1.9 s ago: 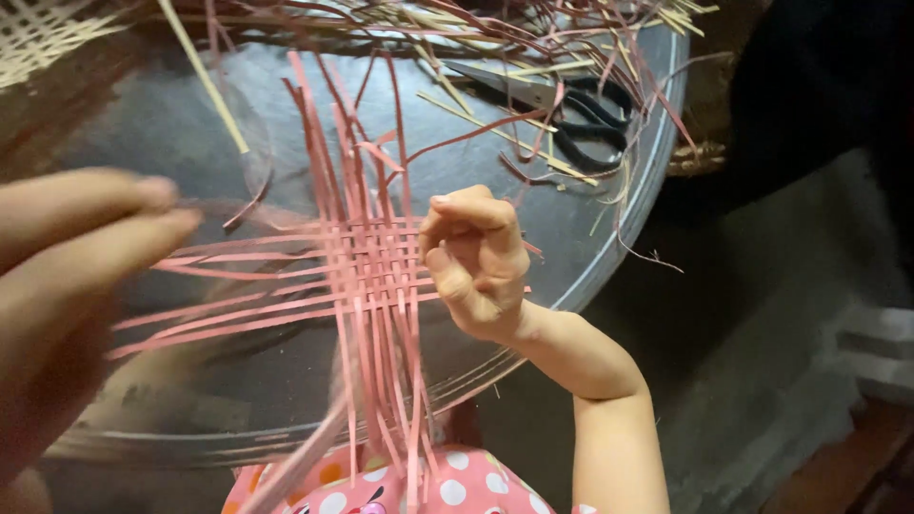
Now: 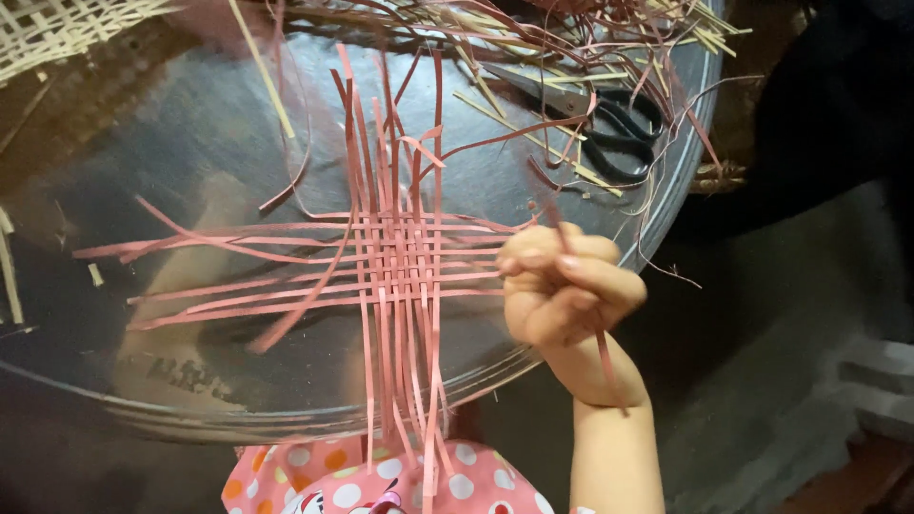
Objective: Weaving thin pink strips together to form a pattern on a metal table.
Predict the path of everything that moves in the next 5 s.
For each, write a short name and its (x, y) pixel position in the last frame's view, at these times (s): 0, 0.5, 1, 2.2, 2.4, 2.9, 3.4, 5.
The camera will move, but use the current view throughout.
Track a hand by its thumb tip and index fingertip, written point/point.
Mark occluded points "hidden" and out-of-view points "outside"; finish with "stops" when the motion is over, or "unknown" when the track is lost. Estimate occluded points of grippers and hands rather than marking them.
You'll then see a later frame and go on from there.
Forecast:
long loose pink strip: (560, 236) (705, 158) (208, 219) (269, 244) (269, 245) (268, 246) (270, 250) (191, 299)
woven pink strip lattice: (396, 257) (396, 257) (396, 257) (401, 257) (401, 258) (401, 261) (404, 262) (374, 259)
right hand: (591, 304)/(570, 273) (573, 351)/(580, 334) (489, 364)/(477, 359) (454, 224)/(456, 239) (438, 227)/(449, 237) (441, 236)/(434, 232) (441, 239)/(430, 235) unknown

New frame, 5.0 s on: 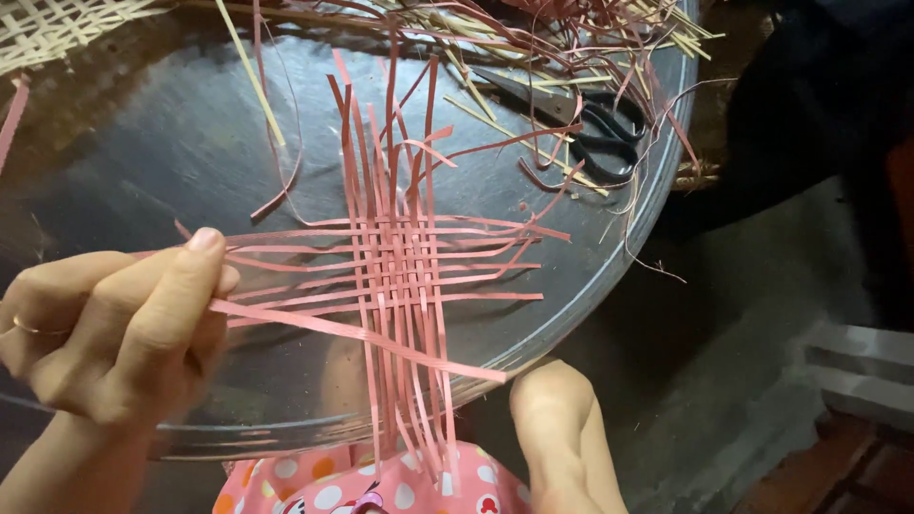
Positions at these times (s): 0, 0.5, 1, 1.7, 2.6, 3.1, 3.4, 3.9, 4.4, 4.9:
long loose pink strip: (214, 304) (227, 307) (422, 345) (270, 222) (278, 228) (281, 227) (278, 228) (274, 223) (283, 228) (282, 225)
left hand: (205, 271)/(220, 247) (253, 296)/(243, 247) (304, 303)/(329, 273) (328, 139)/(349, 145) (333, 151)/(353, 144) (347, 155)/(361, 155) (329, 147)/(349, 148) (328, 144)/(339, 134) (367, 178)/(375, 151) (353, 168)/(366, 161)

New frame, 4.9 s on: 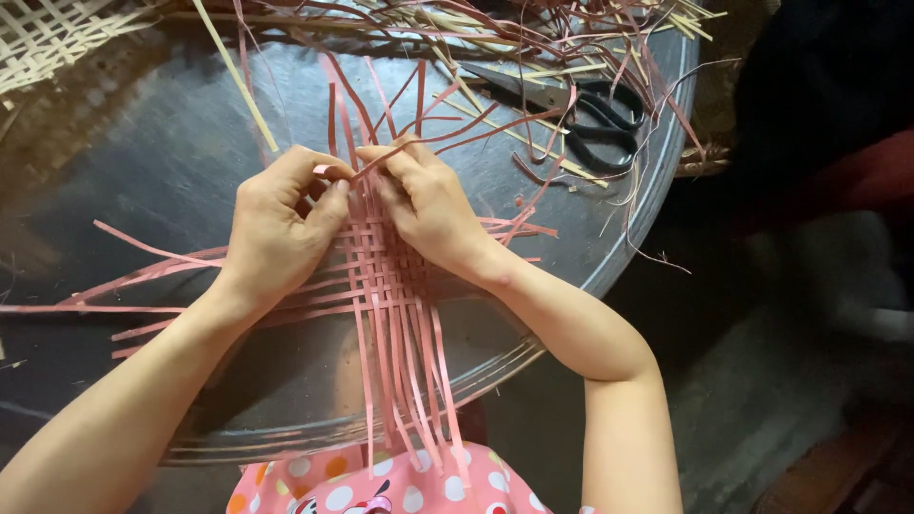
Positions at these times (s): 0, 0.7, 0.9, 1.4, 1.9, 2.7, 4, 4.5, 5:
long loose pink strip: (271, 243) (280, 247) (286, 249) (297, 252) (296, 252) (290, 252) stops
left hand: (341, 182)/(353, 174) (340, 186)/(357, 182) (342, 185)/(355, 184) (349, 187)/(357, 191) (339, 180)/(346, 184) (328, 179)/(337, 180) (355, 184)/(361, 187) (363, 185)/(372, 179) (359, 183)/(374, 173)
right hand: (382, 175)/(360, 154) (383, 158)/(365, 124) (382, 158)/(367, 146) (353, 162)/(375, 161) (379, 158)/(381, 156) (390, 174)/(378, 168) (399, 160)/(401, 83) (390, 159)/(391, 103) (390, 157)/(404, 108)

